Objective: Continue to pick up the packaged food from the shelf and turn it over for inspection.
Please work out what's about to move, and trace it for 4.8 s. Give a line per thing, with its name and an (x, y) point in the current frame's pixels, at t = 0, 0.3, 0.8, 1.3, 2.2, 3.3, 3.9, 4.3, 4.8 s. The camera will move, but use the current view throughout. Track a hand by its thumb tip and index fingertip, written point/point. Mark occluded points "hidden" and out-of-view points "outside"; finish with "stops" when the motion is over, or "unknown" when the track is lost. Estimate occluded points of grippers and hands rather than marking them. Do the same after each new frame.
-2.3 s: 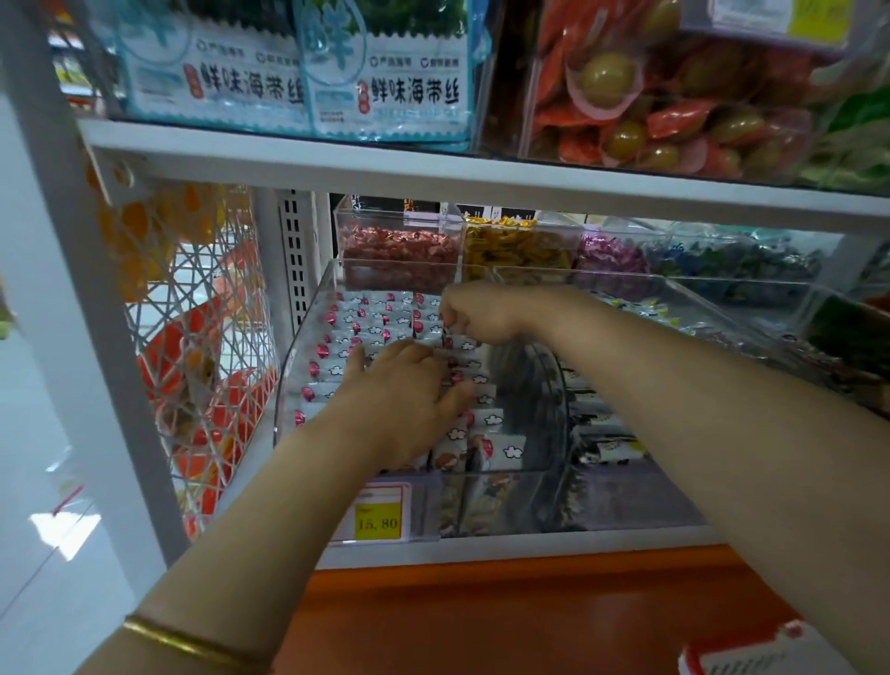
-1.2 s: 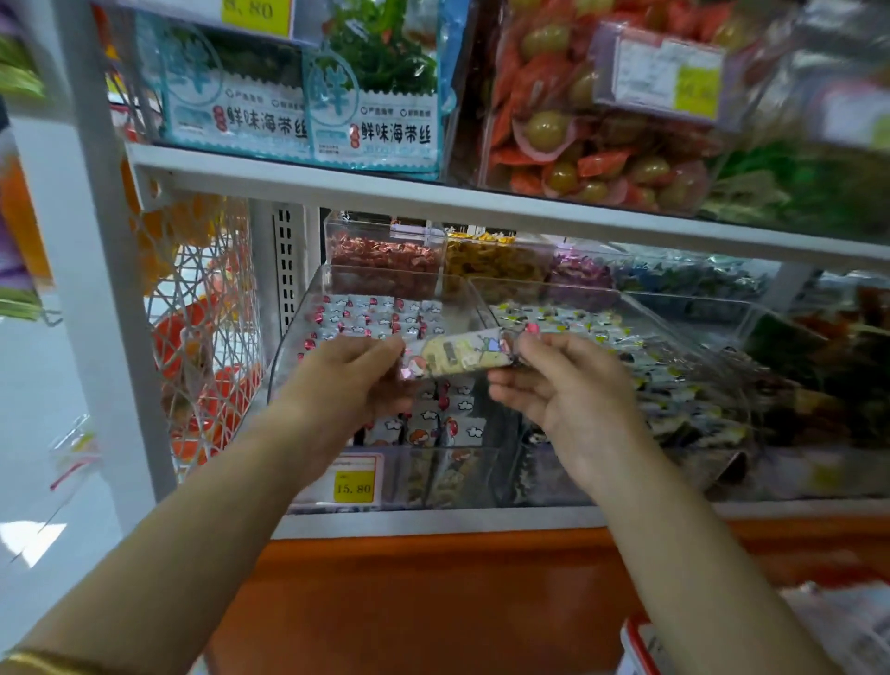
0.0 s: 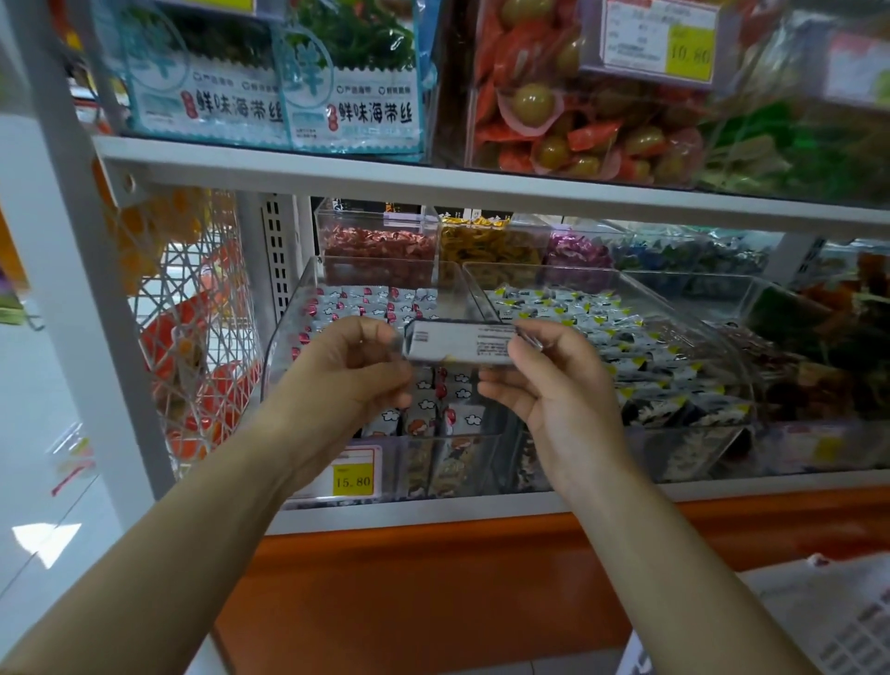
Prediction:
small white and yellow cartoon snack packet: (463, 342) (456, 359) (468, 381) (463, 380) (453, 378) (447, 355) (549, 328) (535, 306) (423, 308)
left hand: (409, 372)/(405, 350) (413, 347)/(420, 319) (432, 347)/(423, 367) (416, 368)/(430, 388) (409, 351)/(427, 330) (398, 324)/(418, 343) (411, 323)/(404, 290) (475, 349)/(460, 346) (454, 358)/(441, 350)
right hand: (507, 344)/(508, 328) (490, 351)/(486, 337) (492, 347)/(492, 360) (492, 343)/(487, 359) (504, 360)/(478, 370) (496, 352)/(498, 346) (569, 320)/(605, 317) (547, 297)/(564, 292) (415, 324)/(405, 284)

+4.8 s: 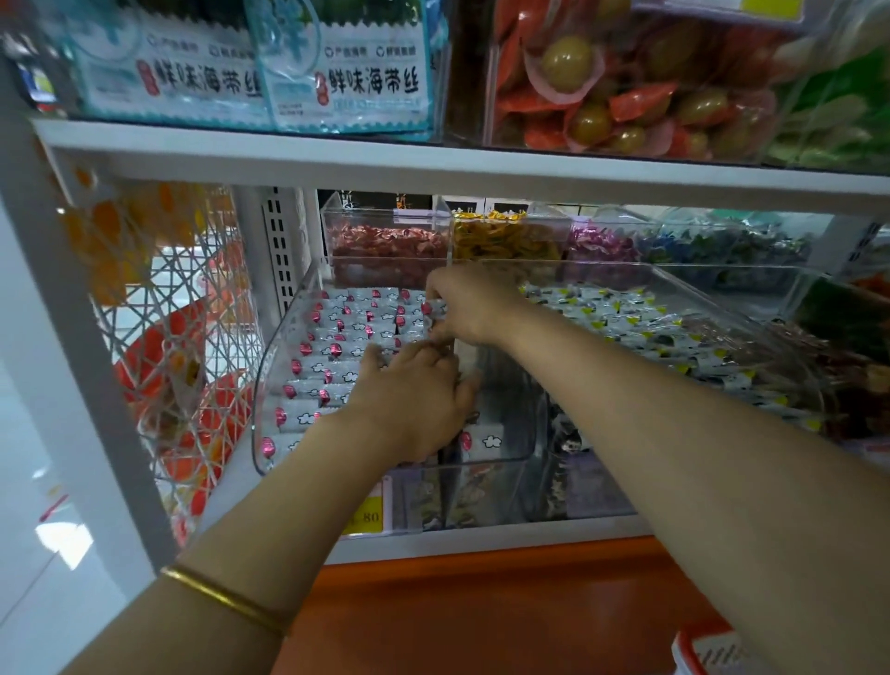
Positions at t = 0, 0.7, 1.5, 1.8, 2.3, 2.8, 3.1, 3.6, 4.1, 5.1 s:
small white and yellow cartoon snack packet: hidden hidden (471, 331) (462, 348) (443, 350) (459, 377) (465, 392) (461, 414) (473, 389) (445, 375)
left hand: (471, 369)/(457, 358) (453, 376)/(438, 354) (397, 335)/(385, 312) (384, 338)/(395, 364) (361, 339)/(363, 358) (401, 371)/(416, 339) (409, 364)/(423, 343) (423, 374)/(409, 406) (394, 360)/(431, 359) (384, 347)/(406, 359)
right hand: (427, 329)/(415, 286) (450, 296)/(441, 297) (528, 306)/(536, 319) (535, 358)/(525, 352) (511, 375)/(513, 351) (518, 372)/(516, 358) (503, 366)/(499, 366) (506, 366)/(498, 388) (527, 358)/(516, 376) (513, 378)/(483, 351)

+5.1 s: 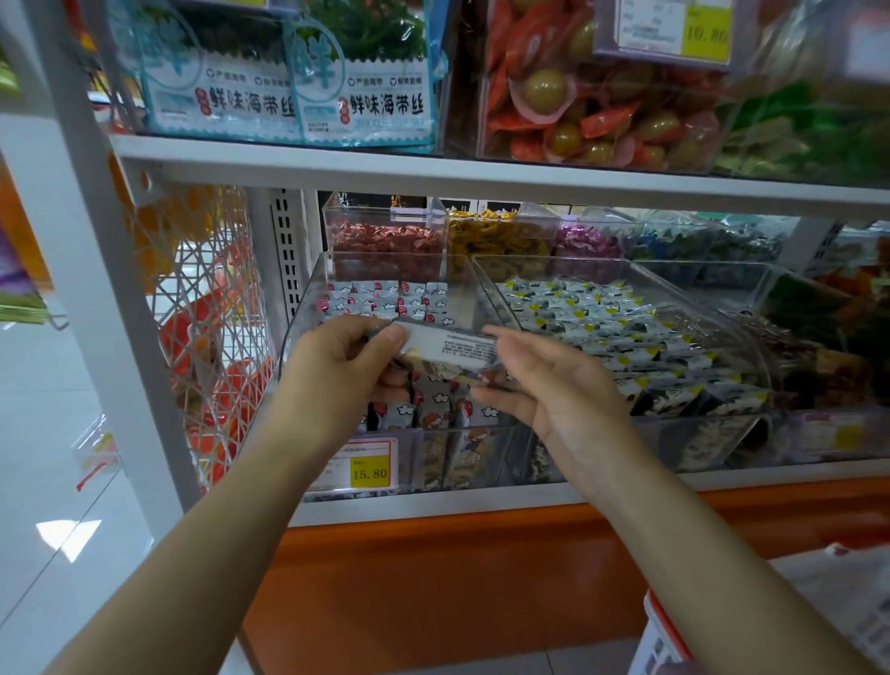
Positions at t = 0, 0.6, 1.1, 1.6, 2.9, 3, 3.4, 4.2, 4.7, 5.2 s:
small white and yellow cartoon snack packet: (445, 349) (543, 304) (460, 284) (435, 310) hidden hidden hidden hidden hidden hidden
small white and yellow cartoon snack packet: hidden hidden hidden hidden (464, 279) (467, 306) (459, 333) (460, 334) (463, 348) (466, 371)
left hand: (392, 327)/(410, 338) (460, 311)/(448, 323) (457, 355)/(452, 340) (465, 348)/(467, 334) (412, 306)/(390, 272) (404, 305)/(403, 302) (380, 318)/(400, 349) (405, 348)/(413, 328) (410, 333)/(428, 320) (426, 349)/(422, 361)
right hand: (501, 348)/(477, 329) (562, 308)/(571, 297) (461, 271)/(465, 257) (436, 303)/(423, 307) (508, 244)/(508, 254) (523, 277)/(522, 287) (528, 316)/(517, 327) (532, 312)/(526, 314) (500, 334)/(490, 319) (497, 330)/(492, 347)

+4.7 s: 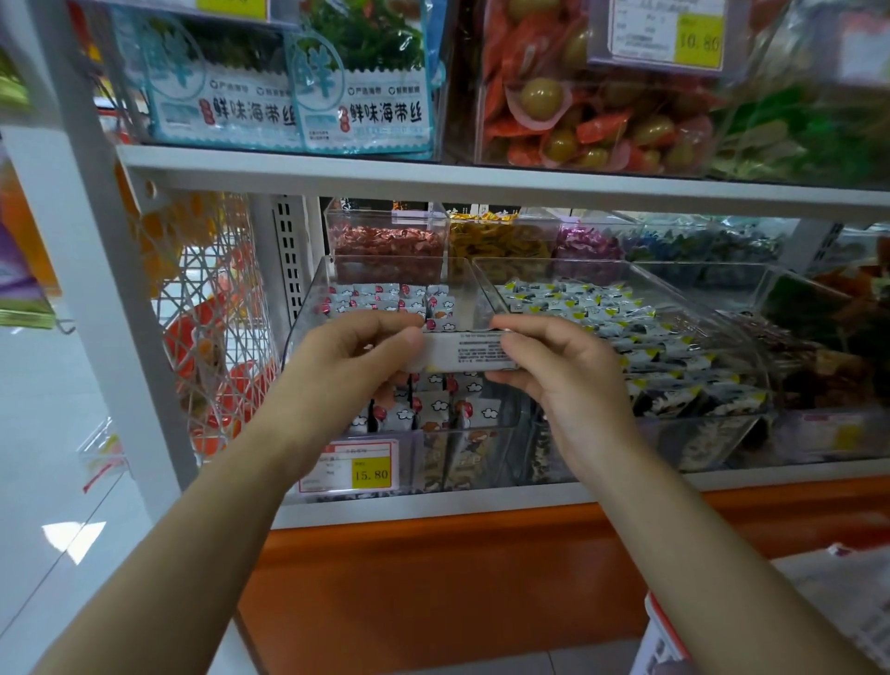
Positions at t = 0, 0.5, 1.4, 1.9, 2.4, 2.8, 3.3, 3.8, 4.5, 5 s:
small white and yellow cartoon snack packet: (462, 351) (465, 373) (450, 351) (447, 348) (518, 309) (502, 265) (469, 262) (442, 293) hidden hidden
left hand: (410, 336)/(428, 323) (426, 352)/(421, 363) (457, 347)/(419, 280) (440, 336)/(438, 286) (435, 315)/(417, 284) (464, 306)/(442, 311) (447, 322)/(435, 326) (452, 326)/(445, 324) (435, 327)/(425, 313) (415, 312)/(396, 280)
right hand: (499, 336)/(489, 322) (496, 333)/(490, 349) (493, 345)/(484, 352) (490, 332)/(471, 335) (543, 304)/(541, 294) (515, 251)/(522, 250) (478, 237)/(481, 231) (435, 297)/(437, 290) (435, 287)/(437, 278) (531, 240)/(524, 250)

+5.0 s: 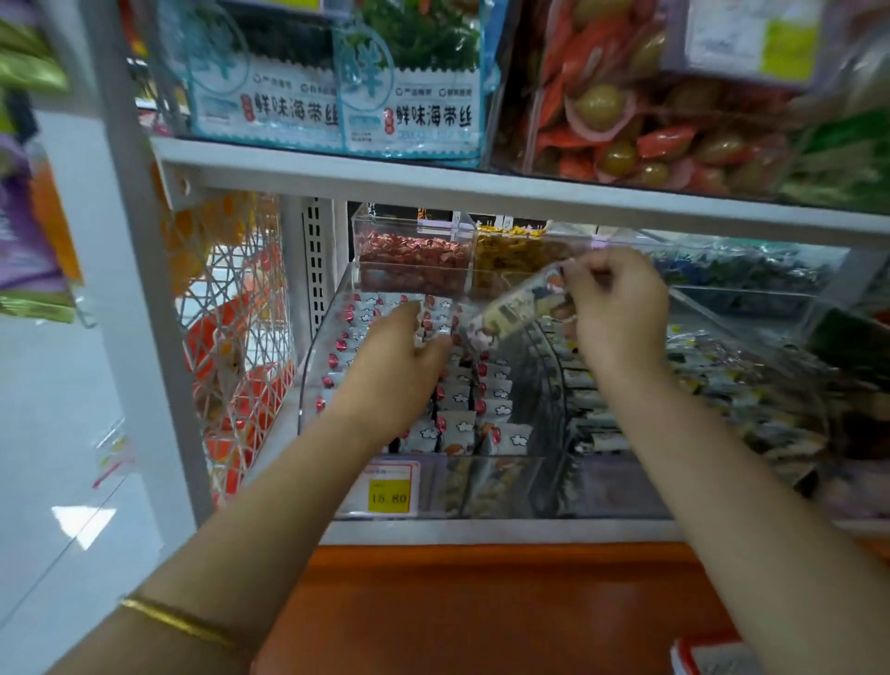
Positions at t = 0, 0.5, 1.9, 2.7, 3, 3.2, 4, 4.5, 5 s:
small white and yellow cartoon snack packet: (513, 309) (479, 369) (512, 367) (507, 395) (494, 392) (479, 392) (508, 396) (513, 372) (569, 336)
left hand: (445, 327)/(426, 291) (421, 366)/(442, 356) (436, 364)/(460, 325) (467, 374)/(469, 364) (447, 352)/(448, 374) (432, 340)/(425, 377) (437, 358)/(463, 371) (465, 370)/(481, 347) (446, 316)/(440, 284)
right hand: (573, 258)/(565, 267) (537, 350)/(531, 333) (581, 337)/(571, 345) (542, 357)/(544, 368) (531, 361)/(529, 374) (527, 369)/(518, 382) (572, 361)/(554, 366) (584, 351)/(557, 364) (602, 334)/(601, 320)

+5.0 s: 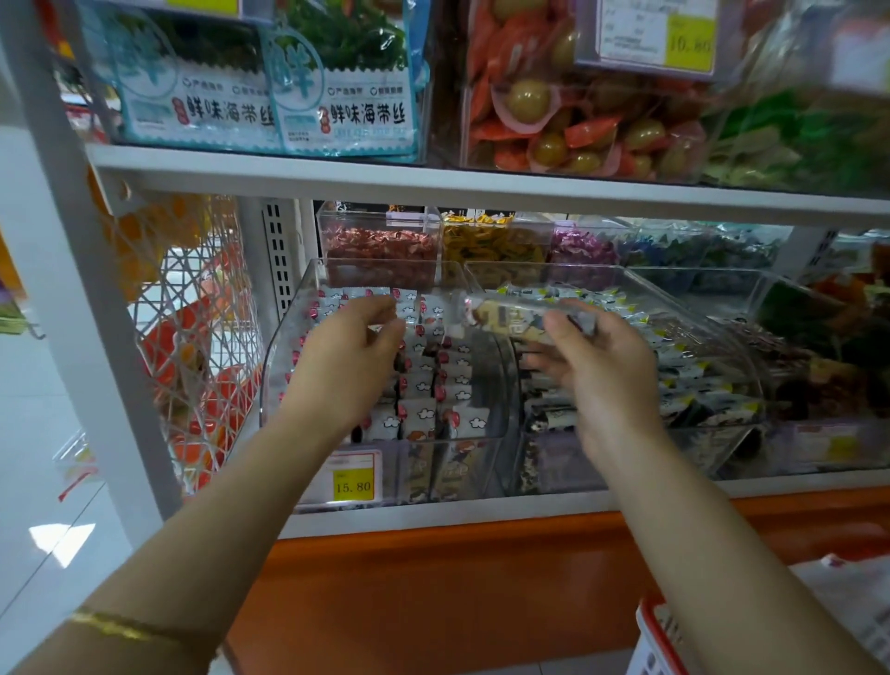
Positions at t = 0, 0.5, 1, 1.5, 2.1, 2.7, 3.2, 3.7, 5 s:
small white and yellow cartoon snack packet: (520, 320) (481, 262) (428, 274) (432, 298) hidden hidden hidden hidden hidden
left hand: (400, 308)/(395, 276) (456, 317)/(439, 311) (439, 328)/(426, 326) (435, 324)/(430, 303) (470, 383)/(461, 344) (456, 383)/(445, 337) (460, 376)/(449, 336) (465, 381)/(458, 347) (458, 385)/(430, 344)
right hand: (549, 317)/(550, 303) (487, 244)/(493, 246) (425, 269)/(429, 253) (434, 292)/(430, 285) (495, 306)/(474, 285) (436, 313)/(433, 318) (438, 327)/(429, 331) (428, 324)/(419, 331) (436, 330)/(437, 343)

